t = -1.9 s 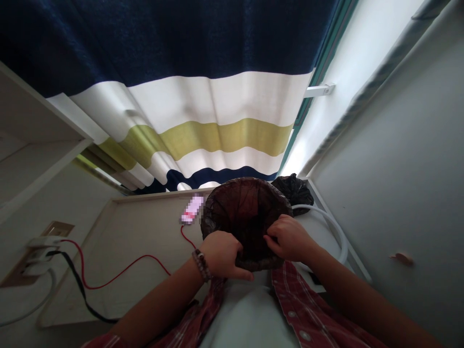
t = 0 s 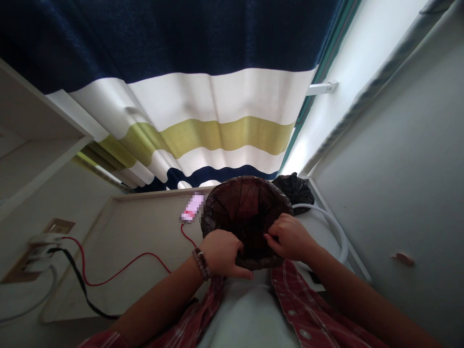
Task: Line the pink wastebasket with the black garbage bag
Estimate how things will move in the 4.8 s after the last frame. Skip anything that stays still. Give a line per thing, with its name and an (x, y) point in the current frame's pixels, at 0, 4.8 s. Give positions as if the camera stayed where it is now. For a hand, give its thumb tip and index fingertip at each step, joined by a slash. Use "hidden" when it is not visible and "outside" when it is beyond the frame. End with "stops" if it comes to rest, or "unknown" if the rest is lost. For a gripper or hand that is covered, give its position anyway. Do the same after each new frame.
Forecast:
pink wastebasket: (247, 221) (260, 233)
black garbage bag: (247, 221) (259, 233)
right hand: (267, 237)/(276, 243) (279, 259)/(289, 264)

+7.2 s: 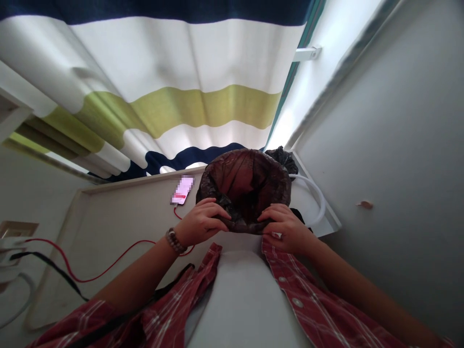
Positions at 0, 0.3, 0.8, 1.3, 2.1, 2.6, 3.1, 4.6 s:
pink wastebasket: (244, 192) (247, 192) (249, 188) (251, 186) (253, 188) (250, 190) stops
black garbage bag: (244, 191) (246, 191) (249, 188) (250, 186) (253, 188) (250, 190) stops
white plastic ring: (299, 201) (299, 201) (299, 201) (301, 201) (302, 196) (337, 156) (329, 125) (250, 191)
left hand: (222, 226)/(227, 231) (224, 229)/(227, 225) (233, 227)/(230, 217) (235, 225)/(231, 217) (222, 209)/(223, 193) (220, 211)/(226, 208) (219, 210)/(224, 203) (213, 198)/(205, 174)
right hand: (266, 235)/(266, 237) (275, 234)/(273, 228) (279, 222)/(273, 213) (320, 188)/(323, 181) (324, 203)/(324, 208) (371, 167)/(388, 159) (365, 148)/(359, 150) (281, 171)/(287, 177)

